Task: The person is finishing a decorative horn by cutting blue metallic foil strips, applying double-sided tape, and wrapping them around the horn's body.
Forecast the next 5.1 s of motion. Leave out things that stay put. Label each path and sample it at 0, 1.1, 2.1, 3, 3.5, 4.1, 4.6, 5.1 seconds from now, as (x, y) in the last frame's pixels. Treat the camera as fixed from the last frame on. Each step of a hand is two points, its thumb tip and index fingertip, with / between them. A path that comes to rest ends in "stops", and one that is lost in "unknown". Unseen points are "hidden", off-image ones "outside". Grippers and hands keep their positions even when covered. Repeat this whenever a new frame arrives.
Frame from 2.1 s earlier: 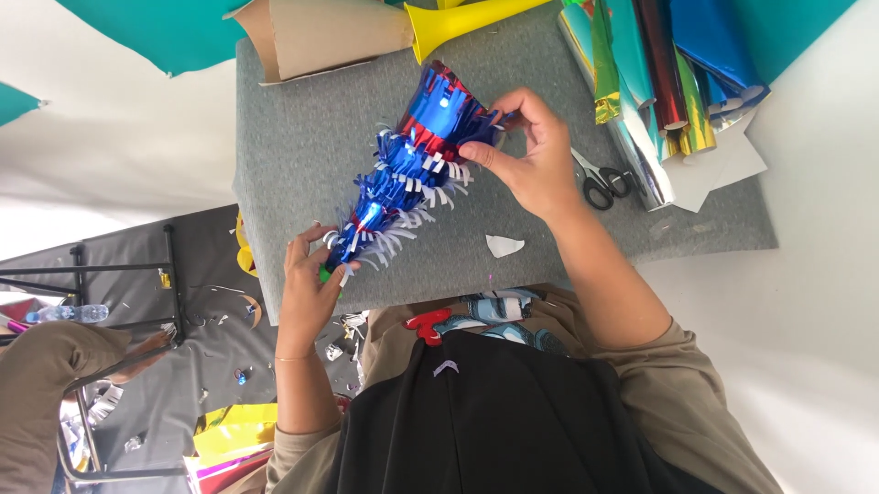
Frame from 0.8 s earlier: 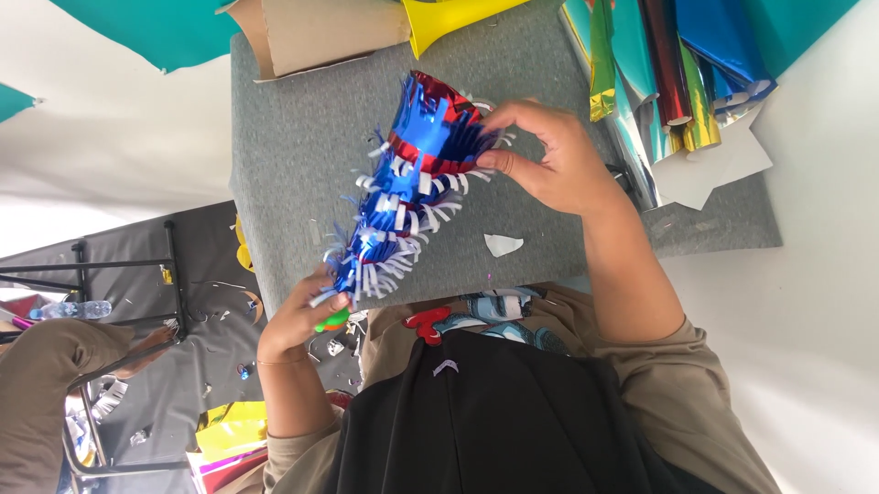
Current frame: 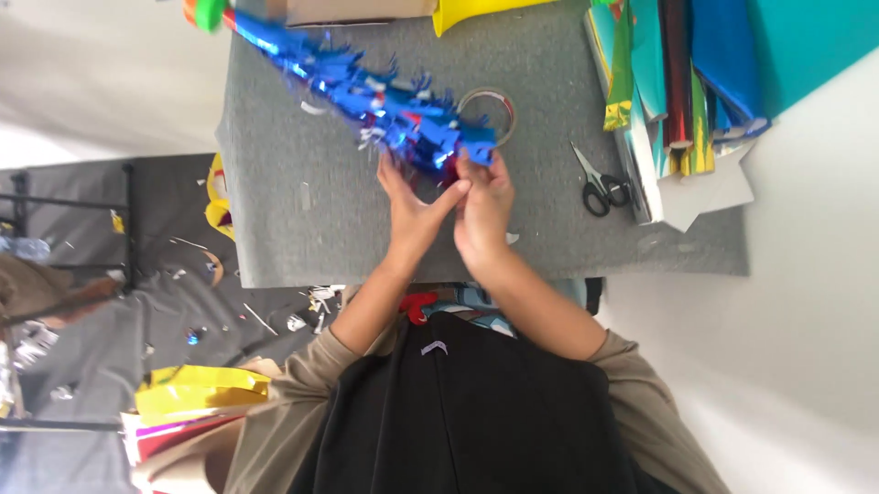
blue foil fringed horn: (368, 100) (316, 144) (346, 183) (356, 187) (355, 184) (331, 189) (338, 186) (342, 186)
left hand: (467, 192)/(384, 151) (380, 221)/(395, 162) (318, 247)/(396, 197) (353, 240)/(398, 196) (419, 245)/(428, 214) (404, 247)/(410, 197) (426, 247)/(410, 202) (431, 249)/(400, 196)
right hand: (459, 151)/(473, 142) (434, 254)/(464, 223) (444, 190)/(445, 192) (450, 159)/(455, 160) (419, 221)/(431, 224) (430, 222)/(444, 230) (423, 209)/(436, 215) (414, 222)/(418, 223)

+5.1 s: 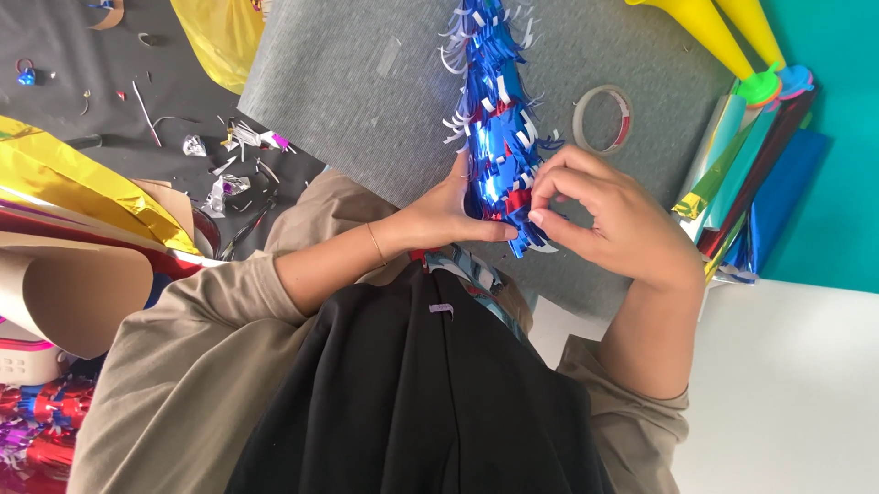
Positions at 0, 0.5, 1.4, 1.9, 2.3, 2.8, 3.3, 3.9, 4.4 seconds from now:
blue foil fringed horn: (497, 118) (498, 118) (504, 122) (473, 125) (509, 106) (526, 106) stops
small piece of clear tape: hidden hidden hidden hidden hidden hidden hidden (607, 256) (578, 250)
left hand: (534, 247)/(494, 149) (534, 251)/(496, 150) (512, 241)/(500, 148) (426, 223)/(484, 205) (465, 232)/(512, 252) (483, 241)/(524, 171) (517, 327)/(562, 225) (530, 312)/(567, 199) (536, 341)/(572, 230)
right hand: (537, 209)/(542, 214) (522, 211)/(538, 211) (516, 222)/(549, 186) (509, 274)/(545, 192) (556, 205)/(551, 205) (592, 224)/(593, 214) (555, 250)/(540, 238) (556, 260)/(564, 238) (558, 252)/(565, 246)

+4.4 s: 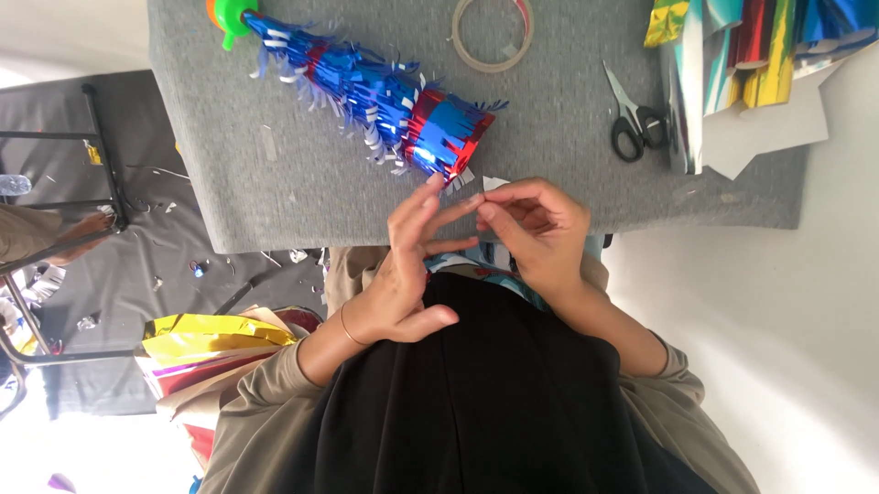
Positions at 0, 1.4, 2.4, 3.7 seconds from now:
small piece of clear tape: (479, 199) (476, 199) hidden (439, 118)
left hand: (456, 325)/(433, 196) (305, 216)/(414, 158) (467, 375)/(456, 216) (471, 194)/(464, 145)
right hand: (481, 207)/(487, 194) (480, 216)/(480, 205) (478, 234)/(490, 225) (448, 109)/(455, 110)

